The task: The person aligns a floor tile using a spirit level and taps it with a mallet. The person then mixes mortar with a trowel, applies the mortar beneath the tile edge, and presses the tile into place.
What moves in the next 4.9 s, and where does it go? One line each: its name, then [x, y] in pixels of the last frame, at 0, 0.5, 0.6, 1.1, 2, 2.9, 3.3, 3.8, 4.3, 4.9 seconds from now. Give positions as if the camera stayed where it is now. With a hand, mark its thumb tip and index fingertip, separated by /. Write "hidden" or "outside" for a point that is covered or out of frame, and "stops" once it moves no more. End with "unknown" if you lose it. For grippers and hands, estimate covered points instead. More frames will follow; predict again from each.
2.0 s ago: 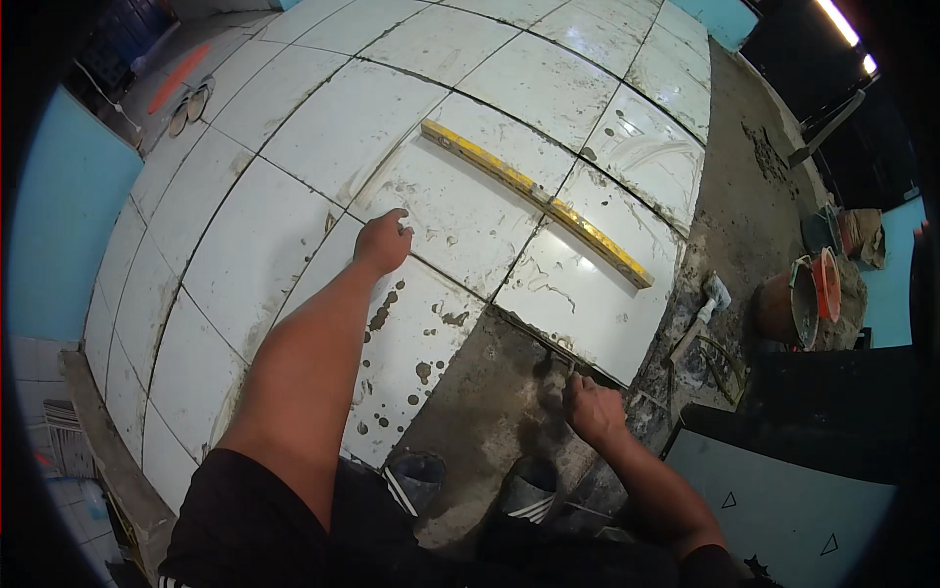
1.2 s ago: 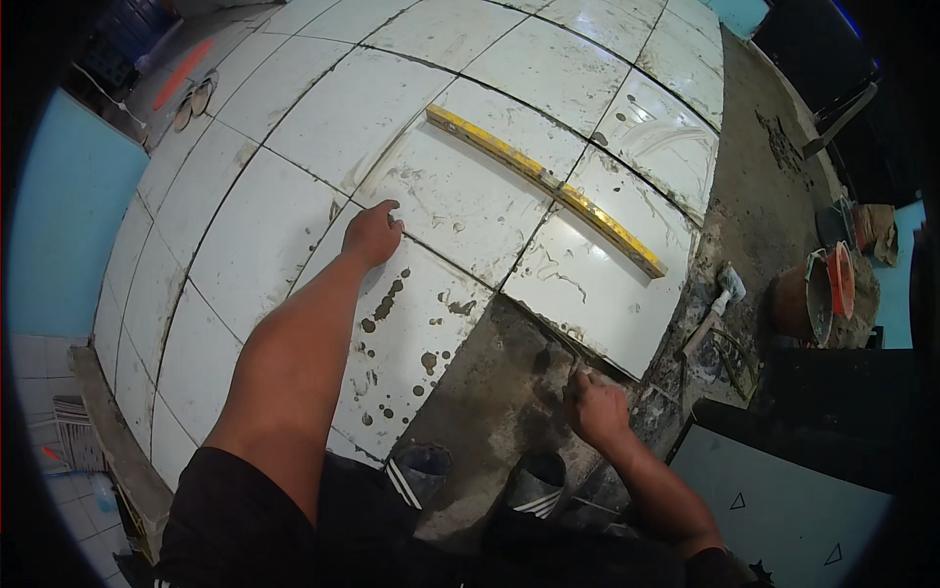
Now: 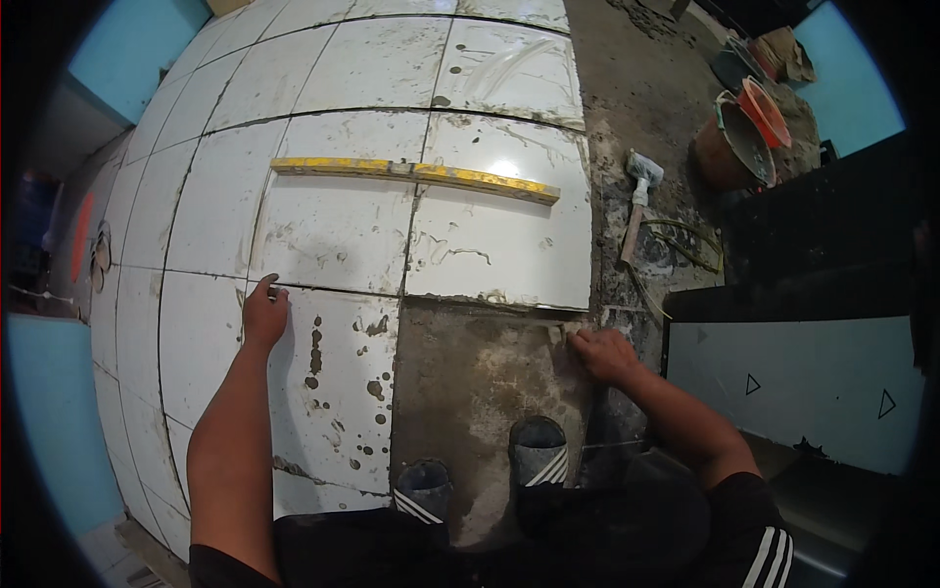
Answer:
metal trowel with wooden handle: [549, 322] [563, 332] [574, 317] [576, 327] [556, 319] [474, 272] [555, 285] [564, 290] [511, 308] [499, 309]
right hand: [575, 353]/[572, 339] [590, 358]/[589, 342] [593, 349]/[591, 331] [601, 355]/[598, 335] [576, 353]/[580, 341] [521, 251]/[510, 257] [600, 269]/[587, 271] [592, 331]/[598, 320] [537, 341]/[543, 334] [531, 340]/[532, 336]

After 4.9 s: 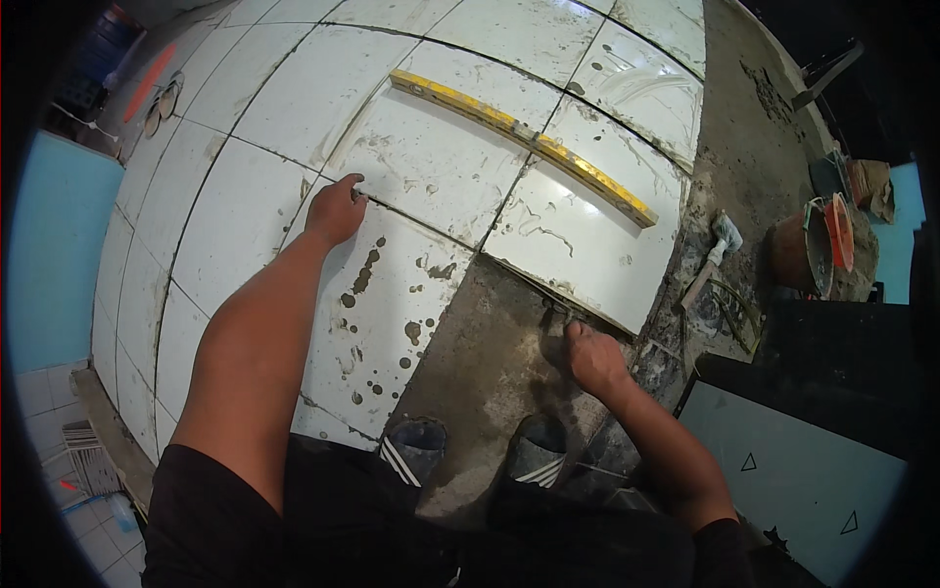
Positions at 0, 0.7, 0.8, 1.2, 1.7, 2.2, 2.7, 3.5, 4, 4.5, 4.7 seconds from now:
metal trowel with wooden handle: [558, 303] [602, 324] [597, 327] [592, 324] [585, 355] [553, 355] [557, 356] [622, 375] [632, 354] [626, 361] [623, 345]
left hand: [363, 198]/[358, 180] [353, 199]/[351, 179] [355, 199]/[352, 178] [353, 202]/[349, 183] [366, 194]/[364, 175] [372, 197]/[370, 178] [364, 186]/[363, 166] [355, 182]/[351, 161] [344, 181]/[341, 159] stops
right hand: [576, 344]/[577, 341] [609, 363]/[620, 362] [607, 365]/[617, 363] [603, 363]/[610, 359] [600, 393]/[608, 388] [558, 400]/[566, 391] [559, 403]/[564, 394] [623, 420]/[627, 412] [641, 396]/[649, 383] [635, 395]/[644, 386] [626, 384]/[636, 377]

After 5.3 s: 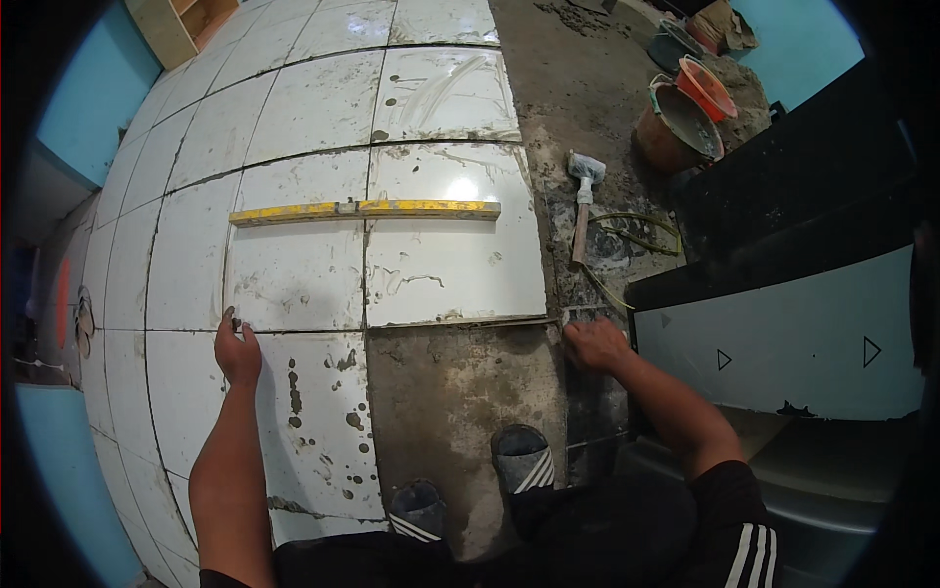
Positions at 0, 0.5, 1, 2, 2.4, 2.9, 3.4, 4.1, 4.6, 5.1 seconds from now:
metal trowel with wooden handle: [546, 322] [509, 342] [488, 332] [456, 339] [453, 357] [459, 331] [454, 330] [480, 324] [467, 337] [452, 335]
right hand: [567, 349]/[574, 338] [545, 355]/[547, 348] [517, 353]/[523, 347] [491, 364]/[487, 352] [491, 380]/[491, 370] [494, 360]/[496, 350] [488, 358]/[488, 348] [510, 348]/[511, 340] [499, 360]/[502, 349] [481, 360]/[486, 351]

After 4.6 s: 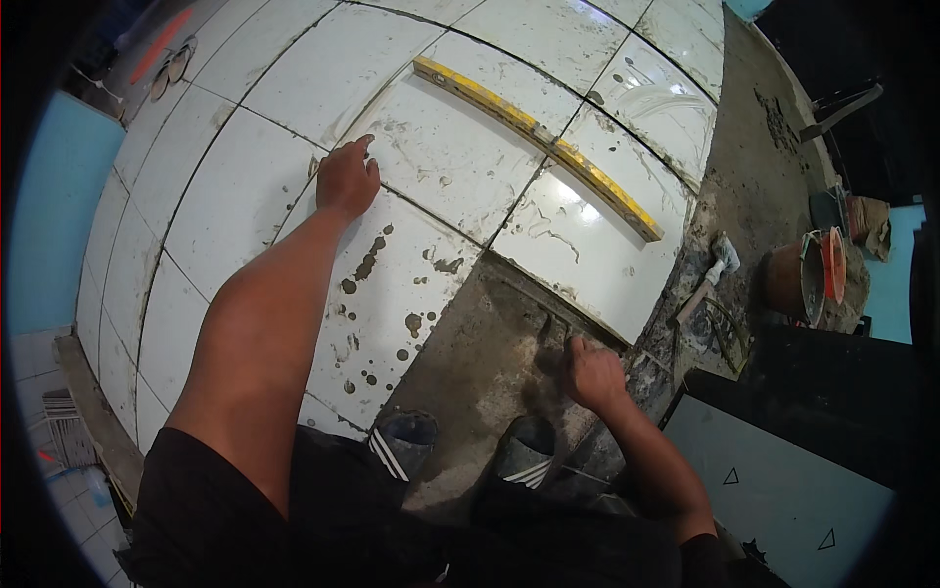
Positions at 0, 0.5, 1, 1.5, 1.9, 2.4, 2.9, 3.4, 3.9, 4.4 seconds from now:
metal trowel with wooden handle: [558, 319] [551, 309] [548, 310] [614, 272] [685, 317] [643, 315] [655, 289] [662, 256] [665, 275] [639, 331]
left hand: [371, 162]/[368, 138] [368, 162]/[368, 140] [364, 164]/[365, 142] [363, 176]/[369, 150] [398, 192]/[408, 170] [451, 260]/[471, 236] [460, 268]/[479, 238] [459, 266]/[476, 236] [470, 271]/[483, 248] [464, 264]/[480, 241]
right hand: [571, 357]/[580, 350] [561, 348]/[569, 343] [555, 354]/[564, 348] [599, 330]/[623, 322] [686, 325]/[676, 324] [648, 315]/[636, 311] [661, 292]/[649, 287] [672, 259]/[660, 259] [672, 278]/[660, 275] [646, 332]/[633, 333]

